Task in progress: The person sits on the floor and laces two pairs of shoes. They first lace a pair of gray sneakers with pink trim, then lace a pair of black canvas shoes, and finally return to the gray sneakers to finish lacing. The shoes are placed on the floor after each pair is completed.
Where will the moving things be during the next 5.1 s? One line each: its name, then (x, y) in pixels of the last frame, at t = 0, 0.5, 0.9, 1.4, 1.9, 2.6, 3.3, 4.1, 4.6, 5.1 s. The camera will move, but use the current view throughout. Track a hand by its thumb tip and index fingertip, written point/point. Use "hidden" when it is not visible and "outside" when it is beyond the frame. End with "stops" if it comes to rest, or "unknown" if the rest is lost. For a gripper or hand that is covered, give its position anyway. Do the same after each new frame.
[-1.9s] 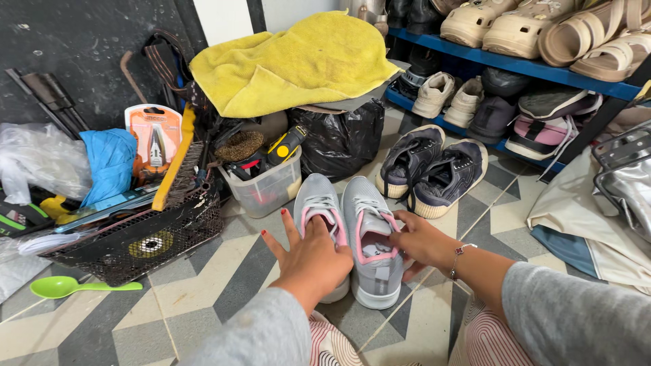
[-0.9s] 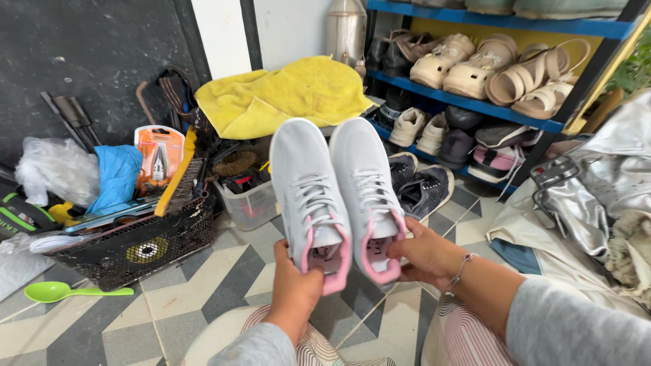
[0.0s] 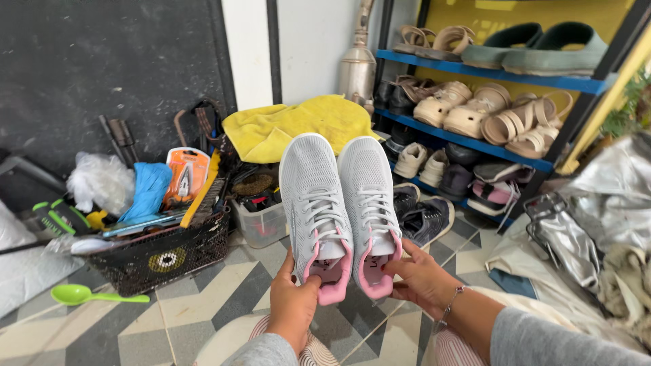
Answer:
gray sneaker with pink trim: (316, 213) (318, 215) (304, 267) (301, 253) stops
gray sneaker with pink trim: (369, 213) (370, 214) (347, 288) (374, 291) stops
black canvas shoe: (405, 198) (405, 198) (405, 198) (405, 185) (391, 210) (392, 162) (278, 248) (266, 281) outside outside
black canvas shoe: (428, 220) (428, 220) (428, 220) (437, 207) (422, 238) (436, 181) (375, 217) (390, 255) (409, 270) (372, 304)
left hand: (316, 276)/(297, 246) (318, 274)/(299, 244) (313, 278)/(274, 267) (389, 224)/(394, 207) (394, 232)/(379, 230) (363, 189)/(358, 170) (294, 271)/(256, 258) (258, 265)/(244, 264) (228, 320)/(218, 321) (235, 305)/(227, 290)
right hand: (383, 266)/(381, 242) (382, 262)/(383, 240) (362, 298)/(360, 312) (409, 234)/(415, 221) (418, 255)/(450, 238) (456, 219)/(464, 194) (416, 265)/(417, 229) (421, 257)/(419, 245) (430, 240)/(439, 227) (279, 344)/(262, 315)

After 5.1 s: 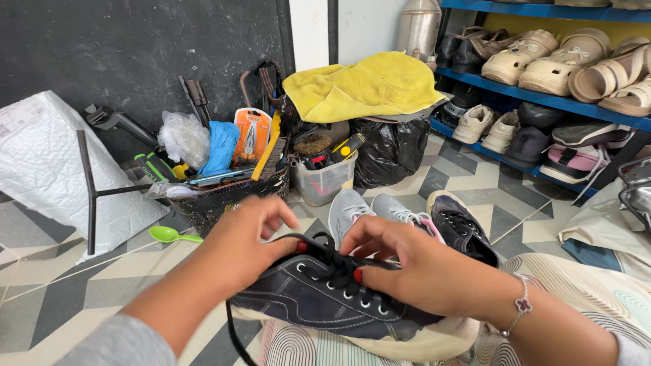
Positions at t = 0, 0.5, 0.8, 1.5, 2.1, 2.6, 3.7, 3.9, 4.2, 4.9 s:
black canvas shoe: (341, 300) (339, 300) (335, 302) (343, 301) (349, 304) (340, 305) (344, 304) (341, 304) (341, 304) (353, 306)
left hand: (305, 247)/(296, 234) (285, 265)/(315, 241) (283, 280)/(319, 247) (312, 256)/(334, 256) (317, 272)/(334, 264) (319, 251)/(326, 265) (315, 282)/(323, 258) (316, 274)/(325, 258) (308, 250)/(321, 262) (304, 268)/(316, 258)
right hand: (351, 278)/(335, 254) (363, 277)/(314, 251) (355, 280)/(320, 250) (340, 267)/(333, 260) (353, 251)/(345, 242) (344, 258)/(337, 257) (359, 259)/(344, 250) (343, 270)/(334, 251) (347, 259)/(345, 259) (346, 267)/(327, 256)

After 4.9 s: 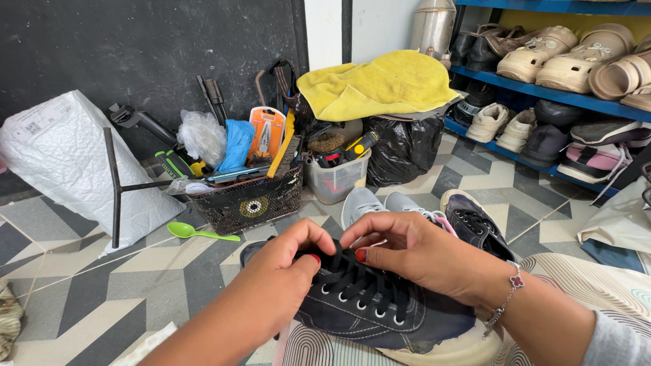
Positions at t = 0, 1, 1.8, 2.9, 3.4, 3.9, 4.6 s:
black canvas shoe: (366, 300) (365, 306) (363, 301) (337, 300) (348, 297) (348, 298) (347, 288)
left hand: (317, 262)/(329, 252) (326, 265)/(323, 267) (320, 257)/(317, 269) (303, 265)/(319, 260) (336, 272)/(339, 263) (324, 285)/(330, 267) (339, 270)/(340, 246)
right hand: (359, 261)/(340, 250) (359, 253)/(352, 245) (344, 250)/(341, 252) (331, 288)/(334, 275) (372, 275)/(369, 268) (368, 287)/(360, 252) (369, 258)/(366, 248)

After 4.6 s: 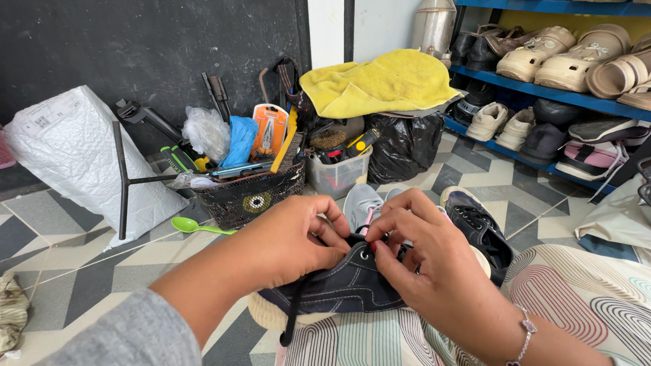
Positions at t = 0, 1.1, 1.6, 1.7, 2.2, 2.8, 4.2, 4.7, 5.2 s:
black canvas shoe: (351, 280) (371, 281) (367, 282) (367, 282) (366, 280) (367, 278) (376, 276) (383, 276) (384, 274)
left hand: (344, 262)/(344, 238) (335, 293)/(333, 233) (336, 303)/(344, 235) (334, 303)/(343, 236) (342, 262)/(350, 270) (342, 261)/(342, 278) (316, 291)/(331, 230) (328, 293)/(340, 229) (320, 314)/(320, 240)
right hand: (373, 250)/(371, 241) (408, 245)/(400, 243) (388, 265)/(371, 246) (383, 270)/(360, 251) (387, 257)/(382, 251) (392, 245)/(394, 235) (438, 221)/(429, 218) (452, 247)/(429, 237) (462, 228)/(442, 230)

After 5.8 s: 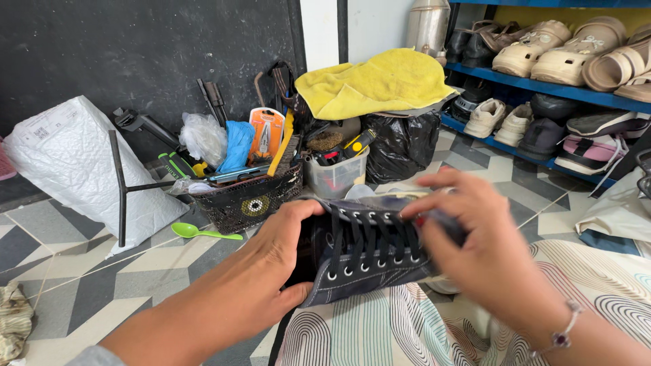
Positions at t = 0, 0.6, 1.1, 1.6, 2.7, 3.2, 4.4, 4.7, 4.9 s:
black canvas shoe: (371, 249) (375, 246) (374, 244) (383, 231) (396, 238) (388, 235) (295, 219) (284, 249) (266, 297)
black canvas shoe: (462, 194) (462, 194) (462, 194) (462, 194) (462, 194) (462, 194) (467, 234) (487, 210) (470, 143)
left hand: (318, 287)/(323, 208) (305, 262)/(307, 246) (328, 233)/(326, 246) (317, 202)/(335, 205) (317, 221)/(337, 210) (326, 213)/(342, 213) (275, 193)/(278, 189) (363, 148)/(366, 151) (429, 140)/(401, 117)
right hand: (431, 228)/(413, 219) (441, 206)/(432, 222) (445, 199)/(435, 220) (461, 182)/(452, 194) (467, 192)/(454, 201) (454, 185)/(440, 197) (482, 244)/(488, 241) (514, 206)/(522, 197) (500, 167)/(513, 152)

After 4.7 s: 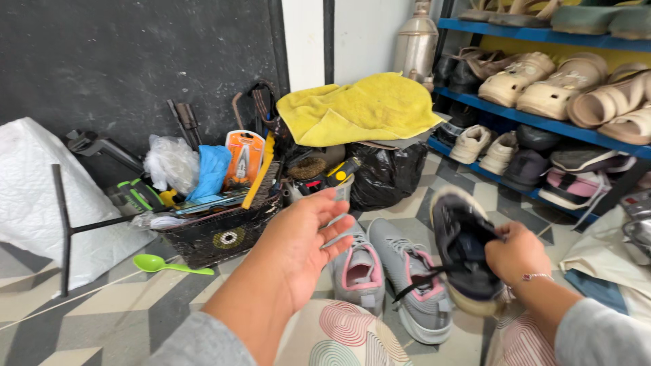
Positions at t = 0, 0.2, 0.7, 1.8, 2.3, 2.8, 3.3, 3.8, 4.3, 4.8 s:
black canvas shoe: (233, 327) outside stops
black canvas shoe: (466, 249) (447, 191) (301, 307) outside outside outside outside outside outside outside
left hand: (330, 198)/(335, 197) (402, 199)/(371, 165) (268, 271)/(283, 224) (281, 359)/(295, 285) outside/(303, 308) (290, 298)/(284, 285) (312, 329)/(320, 345) (305, 325)/(311, 345) (274, 315)/(297, 323) (272, 361)/outside
right hand: (492, 243)/(499, 233) (478, 214)/(491, 197) (330, 351)/(350, 306) (415, 316)/(382, 293) (421, 324)/(381, 304) outside/(355, 293) outside/(351, 302) outside/(354, 305) outside/(336, 288) outside/(326, 365)

